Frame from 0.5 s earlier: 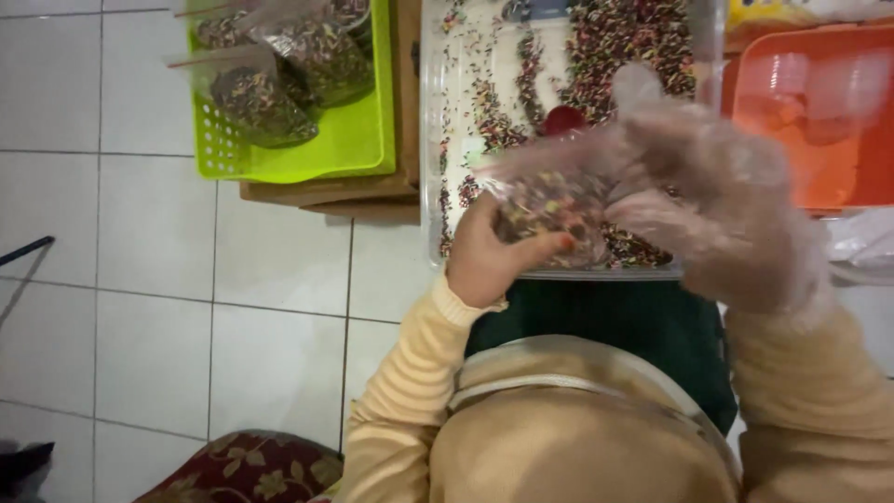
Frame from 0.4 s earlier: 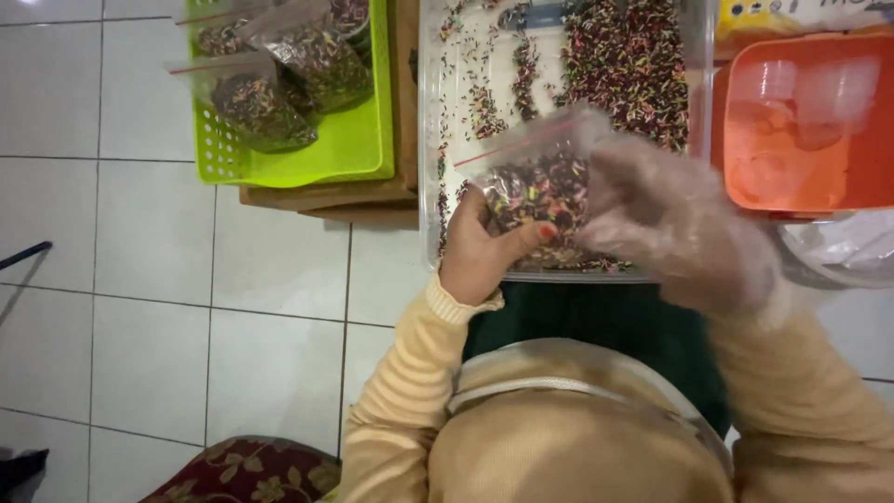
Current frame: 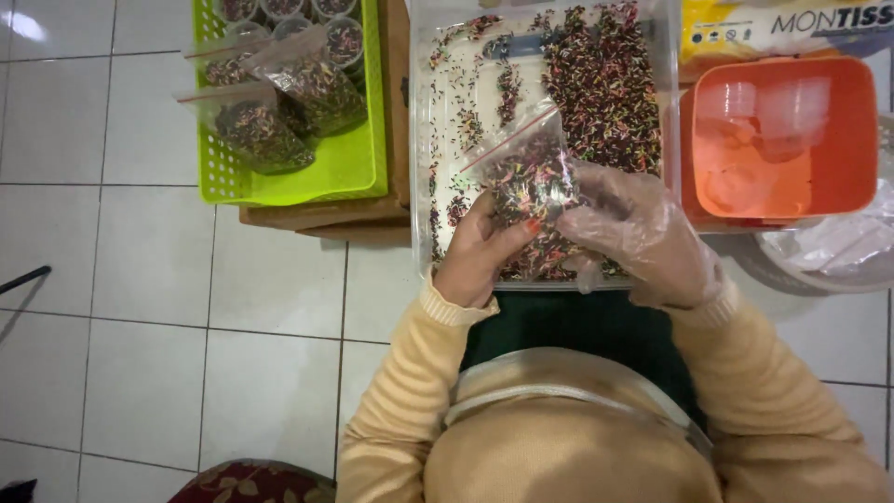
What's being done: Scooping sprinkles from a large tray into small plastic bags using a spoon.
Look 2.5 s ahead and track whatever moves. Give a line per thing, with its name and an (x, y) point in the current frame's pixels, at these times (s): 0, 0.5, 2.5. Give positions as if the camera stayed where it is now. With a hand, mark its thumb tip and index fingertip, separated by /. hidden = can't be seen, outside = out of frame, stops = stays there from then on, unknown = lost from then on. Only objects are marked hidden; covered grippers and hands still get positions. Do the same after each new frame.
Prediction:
small zip bag of sprinkles: (525, 172) (536, 173) (323, 116)
left hand: (531, 227)/(525, 189) (531, 208)/(516, 183) (326, 138)/(297, 102)
right hand: (557, 221)/(535, 191) (570, 226)/(551, 172) (621, 224)/(603, 201)

